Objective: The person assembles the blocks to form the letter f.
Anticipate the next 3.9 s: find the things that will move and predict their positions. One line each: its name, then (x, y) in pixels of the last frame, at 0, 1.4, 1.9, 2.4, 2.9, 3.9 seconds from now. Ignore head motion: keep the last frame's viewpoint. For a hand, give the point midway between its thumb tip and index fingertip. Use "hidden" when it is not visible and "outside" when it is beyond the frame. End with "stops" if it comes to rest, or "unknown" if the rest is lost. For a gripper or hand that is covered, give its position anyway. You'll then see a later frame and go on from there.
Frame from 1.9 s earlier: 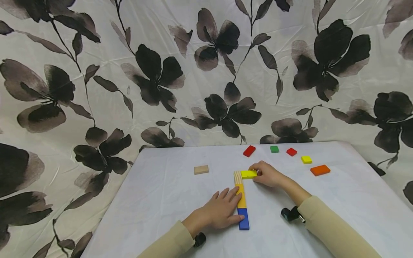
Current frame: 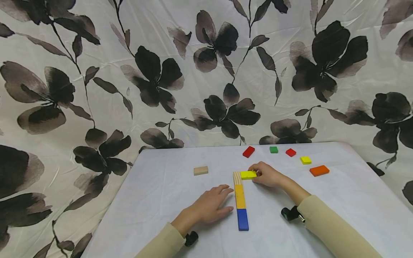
plain tan wooden block: (201, 171) (201, 171) (201, 170) (201, 171) (205, 173) (220, 176)
left hand: (227, 197) (194, 168) (195, 170) (195, 172) (199, 174) (214, 177)

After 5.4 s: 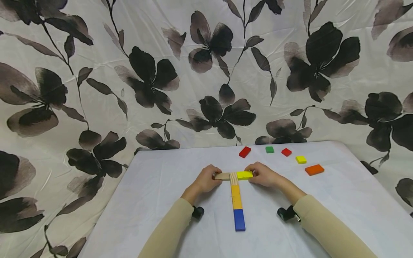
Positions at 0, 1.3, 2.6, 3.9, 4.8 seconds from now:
left hand: (216, 176) (216, 175) (221, 187) unknown
right hand: (240, 175) (240, 175) (242, 176) (260, 179) (299, 170)

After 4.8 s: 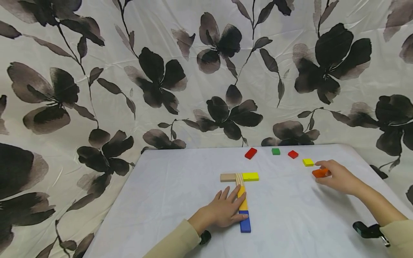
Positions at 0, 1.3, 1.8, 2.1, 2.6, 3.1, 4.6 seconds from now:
orange rectangular block: (321, 173) (322, 172) (322, 171) (322, 171) (308, 168) (292, 166) (257, 163)
right hand: (306, 173) (318, 173) (317, 173) (317, 173) (301, 170) (285, 168) (251, 164)

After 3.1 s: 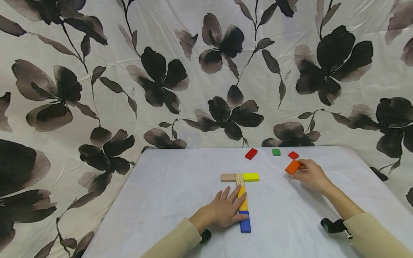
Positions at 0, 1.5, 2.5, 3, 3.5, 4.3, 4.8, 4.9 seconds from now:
orange rectangular block: (293, 167) (257, 163) (245, 162) (243, 165) (242, 165) stops
right hand: (286, 168) (251, 164) (239, 163) (238, 162) (236, 163) stops

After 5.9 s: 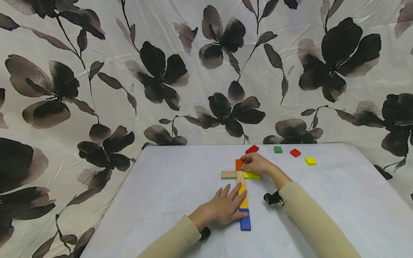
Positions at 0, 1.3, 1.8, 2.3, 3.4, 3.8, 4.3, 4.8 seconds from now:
right hand: (234, 163) (234, 162) (241, 158) (248, 151) (245, 151) (245, 152) (242, 152) (240, 151)

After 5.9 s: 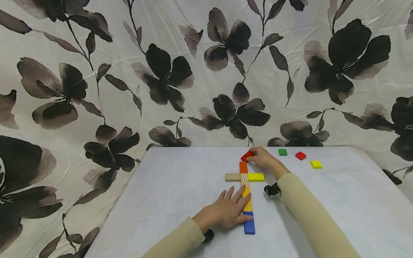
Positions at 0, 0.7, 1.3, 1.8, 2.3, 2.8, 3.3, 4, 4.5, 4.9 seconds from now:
right hand: (241, 154) (241, 154) (240, 154) (240, 154) (241, 153) (249, 154) (263, 155) (275, 152) stops

